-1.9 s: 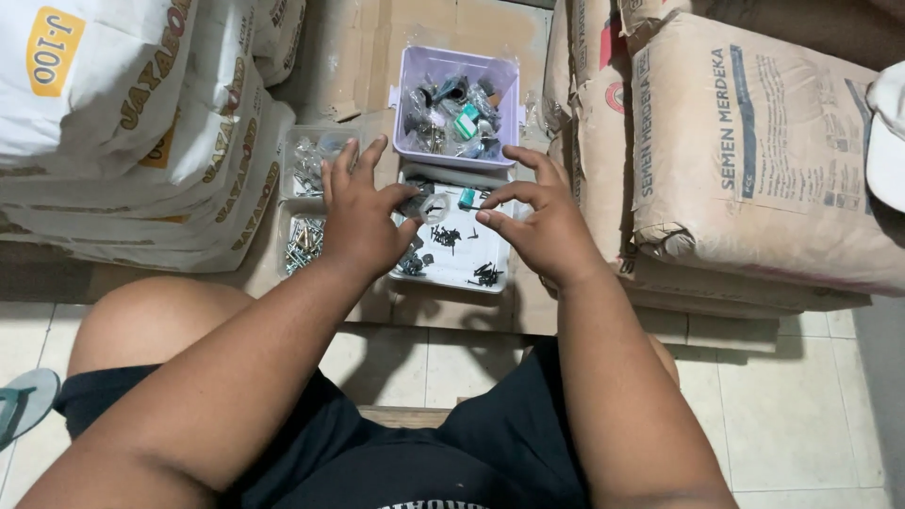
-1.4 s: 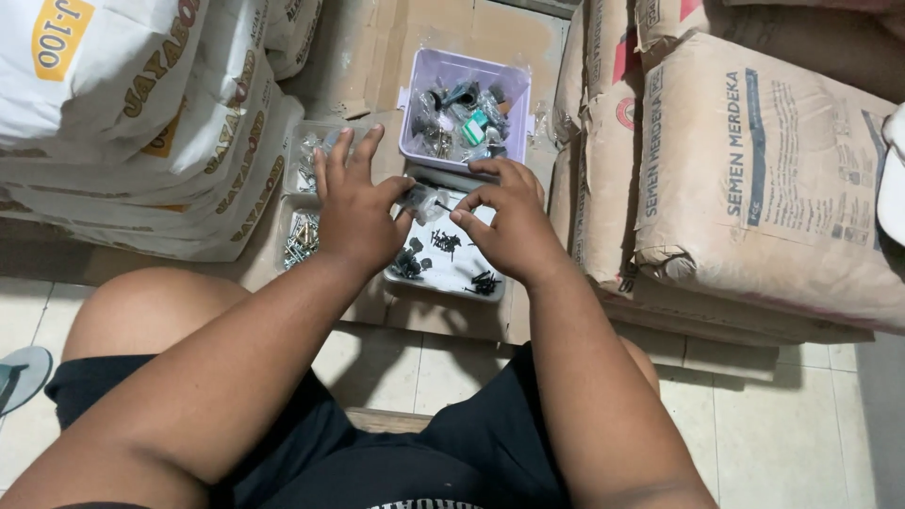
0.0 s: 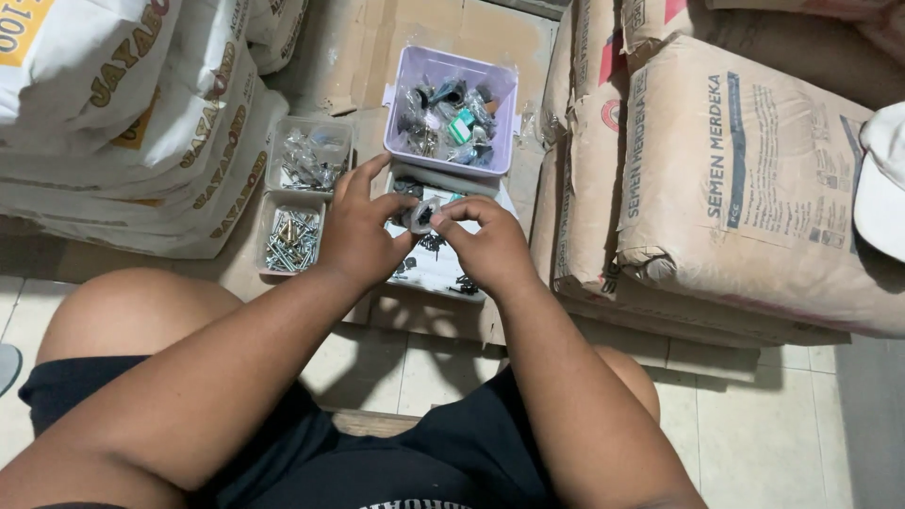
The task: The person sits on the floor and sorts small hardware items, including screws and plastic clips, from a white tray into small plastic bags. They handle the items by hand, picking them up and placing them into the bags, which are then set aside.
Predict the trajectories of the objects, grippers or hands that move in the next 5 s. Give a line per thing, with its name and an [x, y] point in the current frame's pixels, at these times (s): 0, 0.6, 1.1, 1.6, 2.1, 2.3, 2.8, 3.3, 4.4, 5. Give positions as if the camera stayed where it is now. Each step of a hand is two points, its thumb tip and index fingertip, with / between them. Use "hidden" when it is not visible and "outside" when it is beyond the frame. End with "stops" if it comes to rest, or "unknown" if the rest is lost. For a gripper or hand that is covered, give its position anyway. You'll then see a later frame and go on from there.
left hand: [416, 229]/[413, 204] [417, 230]/[404, 206] [399, 236]/[402, 214] [399, 232]/[402, 209] [398, 233]/[399, 210] [398, 234]/[399, 210] [399, 230]/[396, 205] [399, 225]/[390, 205] [400, 227]/[392, 207] [423, 239]/[416, 210]
right hand: [437, 224]/[437, 222] [475, 218]/[487, 201] [471, 279]/[478, 272] [481, 289]/[484, 279] [486, 287]/[485, 279] [486, 284]/[488, 277] [476, 233]/[479, 236] [448, 192]/[453, 197] [421, 218]/[419, 212] [438, 235]/[436, 216]

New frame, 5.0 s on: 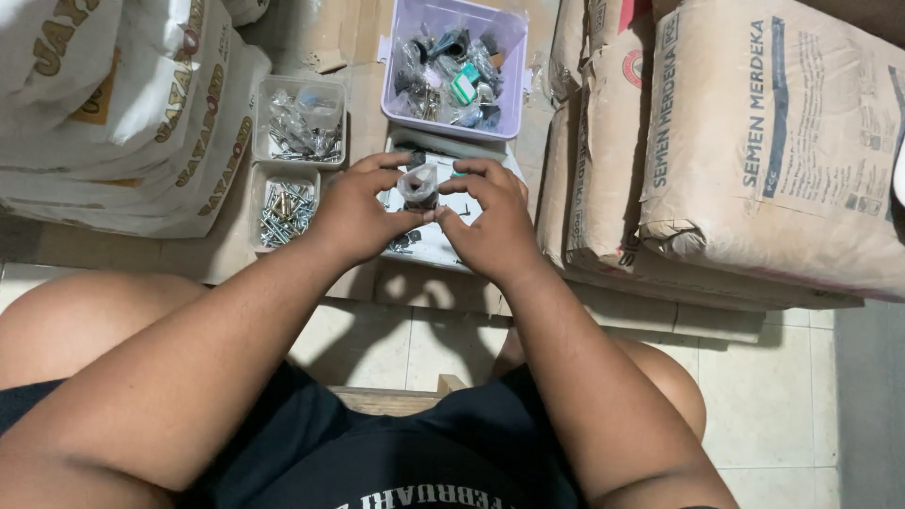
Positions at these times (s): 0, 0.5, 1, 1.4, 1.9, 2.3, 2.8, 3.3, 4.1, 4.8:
black screw: hidden hidden hidden hidden hidden hidden [483, 204] [444, 193] hidden hidden
left hand: [428, 220]/[420, 187] [428, 216]/[411, 191] [402, 198]/[399, 165] [394, 207]/[402, 178] [392, 209]/[398, 180] [392, 210]/[396, 182] [394, 212]/[395, 186] [393, 211]/[390, 184] [399, 216]/[394, 190] [399, 216]/[406, 187]
right hand: [444, 216]/[442, 194] [448, 218]/[440, 189] [483, 240]/[491, 217] [490, 258]/[495, 246] [504, 256]/[504, 247] [507, 259]/[506, 249] [485, 206]/[483, 208] [456, 195]/[450, 194] [431, 206]/[430, 166] [434, 192]/[439, 172]

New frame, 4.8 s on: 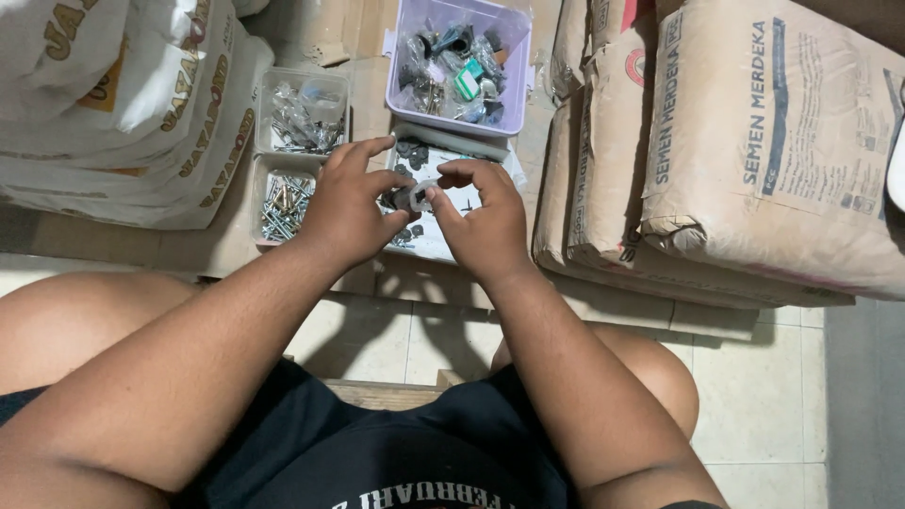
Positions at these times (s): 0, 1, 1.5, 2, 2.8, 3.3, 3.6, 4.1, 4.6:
small clear plastic bag of black screws: [414, 197] [428, 205] [423, 212] [416, 178] [419, 179] [412, 198] [411, 221] [422, 231] [425, 226]
left hand: [399, 214]/[407, 186] [421, 230]/[417, 192] [417, 231]/[422, 200] [421, 210]/[412, 186] [422, 219]/[414, 186] [395, 215]/[403, 185] [391, 228]/[400, 208] [400, 240]/[415, 215] [402, 237]/[415, 212]
right hand: [435, 191]/[441, 171] [448, 197]/[458, 184] [449, 203]/[458, 186] [439, 228]/[437, 190] [430, 226]/[442, 193] [485, 231]/[501, 183] [498, 255]/[500, 239] [482, 237]/[481, 233] [492, 240]/[487, 233]

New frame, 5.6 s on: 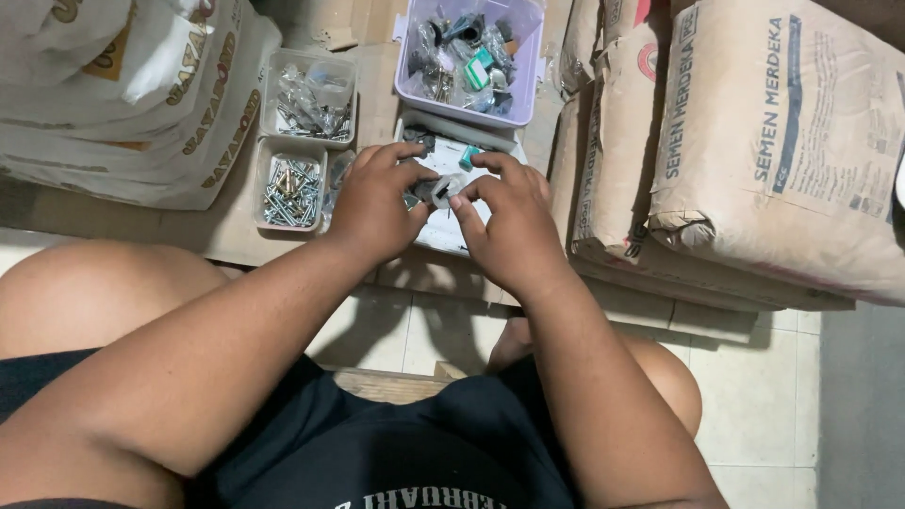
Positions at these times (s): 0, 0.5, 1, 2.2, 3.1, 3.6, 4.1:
small clear plastic bag of black screws: [443, 189] [440, 184] [445, 178] [424, 196] [453, 190] [456, 199] [460, 202]
left hand: [420, 206]/[432, 177] [429, 203]/[437, 172] [439, 201]/[447, 163] [407, 221]/[414, 185] [434, 216]/[449, 165] [436, 225]/[452, 173] [439, 224]/[457, 179]
right hand: [456, 198]/[464, 207] [446, 181]/[467, 159] [464, 166]/[470, 175] [490, 238]/[492, 228] [483, 183]/[486, 179] [471, 198]/[471, 185] [477, 199]/[493, 185]

